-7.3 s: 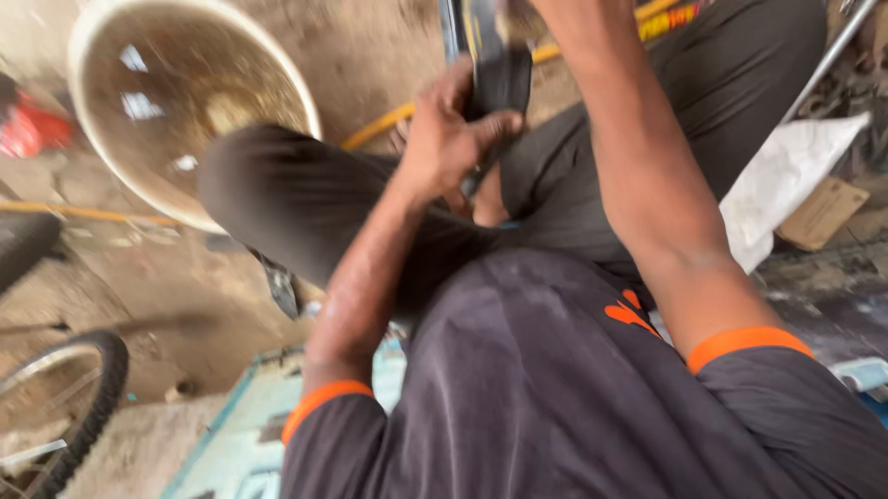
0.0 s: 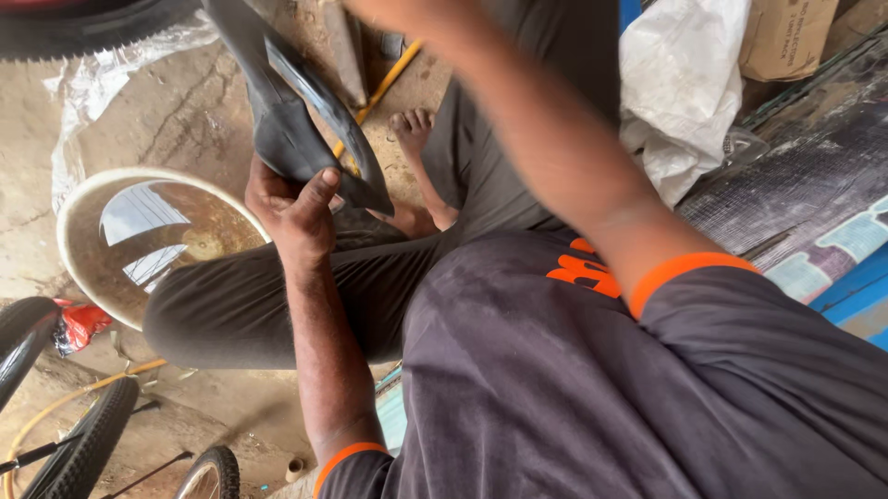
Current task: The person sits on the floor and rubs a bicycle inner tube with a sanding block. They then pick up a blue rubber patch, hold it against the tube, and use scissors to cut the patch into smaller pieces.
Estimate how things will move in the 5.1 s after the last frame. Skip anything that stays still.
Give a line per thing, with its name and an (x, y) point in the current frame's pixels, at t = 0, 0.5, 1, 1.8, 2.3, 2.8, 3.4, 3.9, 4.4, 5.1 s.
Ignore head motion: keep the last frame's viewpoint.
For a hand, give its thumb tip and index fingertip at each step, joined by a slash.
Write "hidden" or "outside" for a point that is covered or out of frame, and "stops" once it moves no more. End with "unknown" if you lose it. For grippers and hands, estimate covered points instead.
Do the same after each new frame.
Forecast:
black bicycle inner tube: (289, 125) (282, 129) (271, 119) (172, 18) (176, 42) (227, 124) (165, 44) (222, 66) (276, 89) (351, 124)
blue rubber patch sheet: (630, 14) (630, 14) (485, 67) (313, 129) (323, 129) (257, 76) (249, 17) outside outside (281, 9)
left hand: (330, 170)/(290, 126) (318, 173)/(280, 125) (315, 162)/(274, 117) (328, 146)/(294, 120) (328, 153)/(310, 131) (305, 141)/(282, 109) (295, 121)/(265, 86) (295, 121)/(266, 82) (326, 142)/(298, 98) (391, 123)/(363, 82)

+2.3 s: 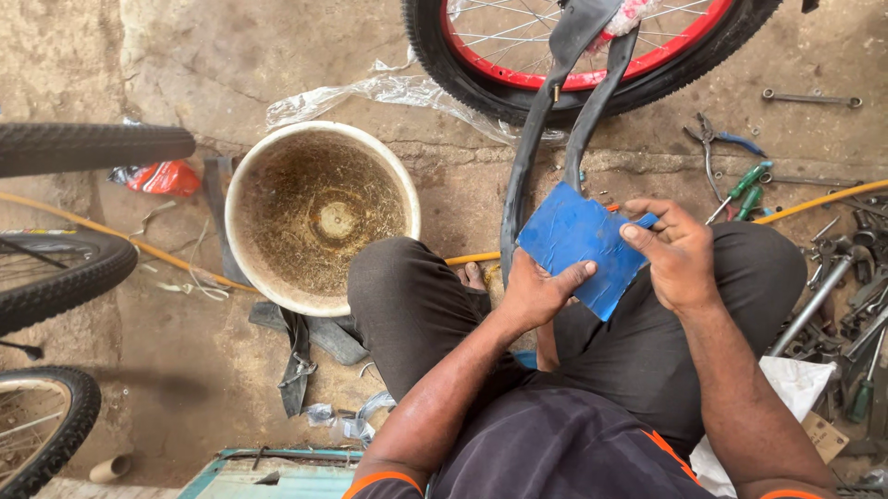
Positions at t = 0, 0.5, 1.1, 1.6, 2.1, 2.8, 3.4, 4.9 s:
black bicycle inner tube: (555, 139) (539, 195) (573, 144) (584, 178) (594, 211) (579, 255) (544, 215) (529, 173)
blue rubber patch sheet: (584, 247) (601, 198) (631, 175) (746, 155) (787, 193) (677, 197) (683, 202) (731, 170)
left hand: (592, 266)/(582, 243) (593, 250)/(583, 220) (585, 232)/(576, 198) (584, 231)/(577, 196) (595, 259)/(586, 220) (610, 277)/(610, 241) (650, 242)/(641, 230) (633, 193)/(628, 185)
right hand: (628, 233)/(631, 207) (654, 224)/(672, 190) (644, 209)/(644, 193) (705, 184)/(713, 170) (753, 206)/(760, 194) (687, 224)/(683, 239) (685, 227)/(679, 239) (719, 205)/(719, 207)

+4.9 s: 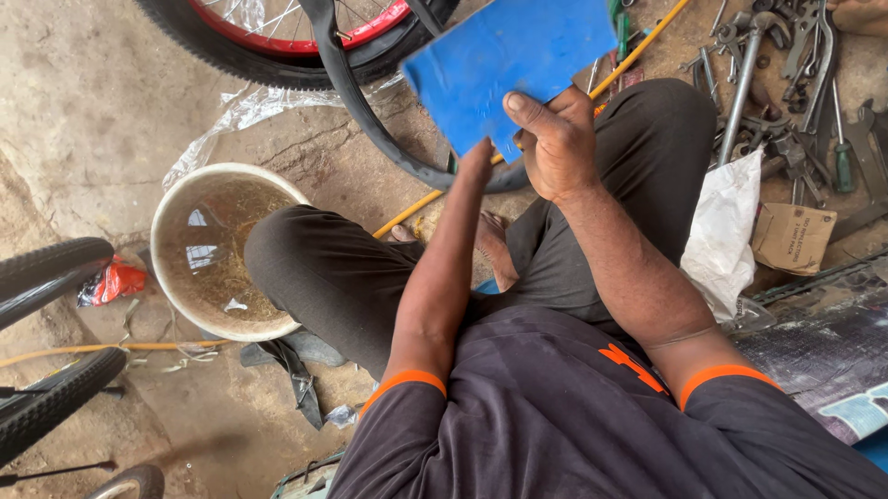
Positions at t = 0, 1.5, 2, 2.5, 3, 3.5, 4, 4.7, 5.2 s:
black bicycle inner tube: (388, 139) (452, 179) stops
blue rubber patch sheet: (506, 62) (446, 147) (424, 139) (429, 131) (429, 133) (412, 137) (428, 128) (358, 189) (258, 165)
left hand: (494, 106)/(491, 98) (376, 164)/(370, 132) (359, 155)/(349, 138) (369, 166)/(352, 134) (370, 161)/(363, 140) (363, 160)/(357, 146) (382, 168)/(368, 139) (343, 211)/(332, 185) (230, 200)/(273, 196)
right hand: (514, 102)/(518, 103) (489, 83)/(501, 91) (509, 83)/(512, 104) (488, 89)/(502, 92) (486, 87)/(494, 89) (479, 104)/(487, 105) (497, 67)/(513, 92) (369, 172)/(371, 169) (264, 178)/(258, 163)

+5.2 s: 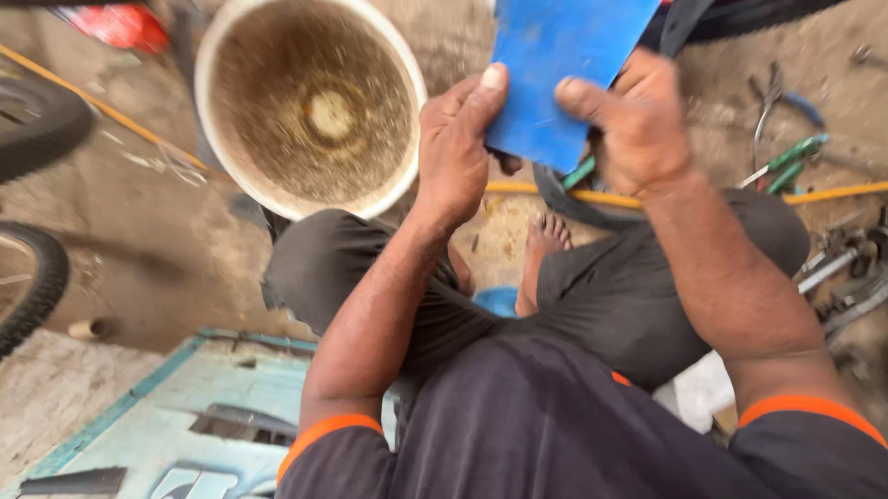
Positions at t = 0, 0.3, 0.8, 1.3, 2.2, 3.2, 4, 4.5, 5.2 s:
blue rubber patch sheet: (562, 69) outside outside hidden hidden hidden outside outside outside
left hand: (502, 78)/(524, 106) (494, 57)/(500, 39) (492, 11)/outside unknown
right hand: (562, 89)/(557, 66) outside outside unknown

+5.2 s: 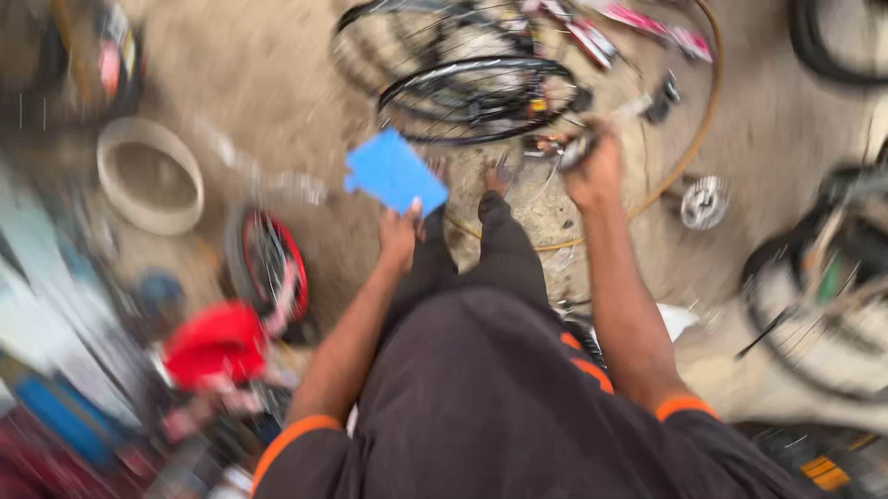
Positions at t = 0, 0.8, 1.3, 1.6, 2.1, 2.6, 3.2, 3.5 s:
blue rubber patch sheet: (394, 173) hidden (491, 211) (340, 266) (368, 285) (335, 341) (390, 261) (378, 246)
metal scissors: (577, 150) outside (501, 5) (347, 177) (239, 115) (235, 228) (263, 262) (274, 275)
right hand: (609, 117)/(586, 122) outside outside (297, 111)/(340, 147) (199, 65)/(266, 88) (211, 216)/(253, 219) (271, 261)/(274, 261) (279, 269)/(278, 271)

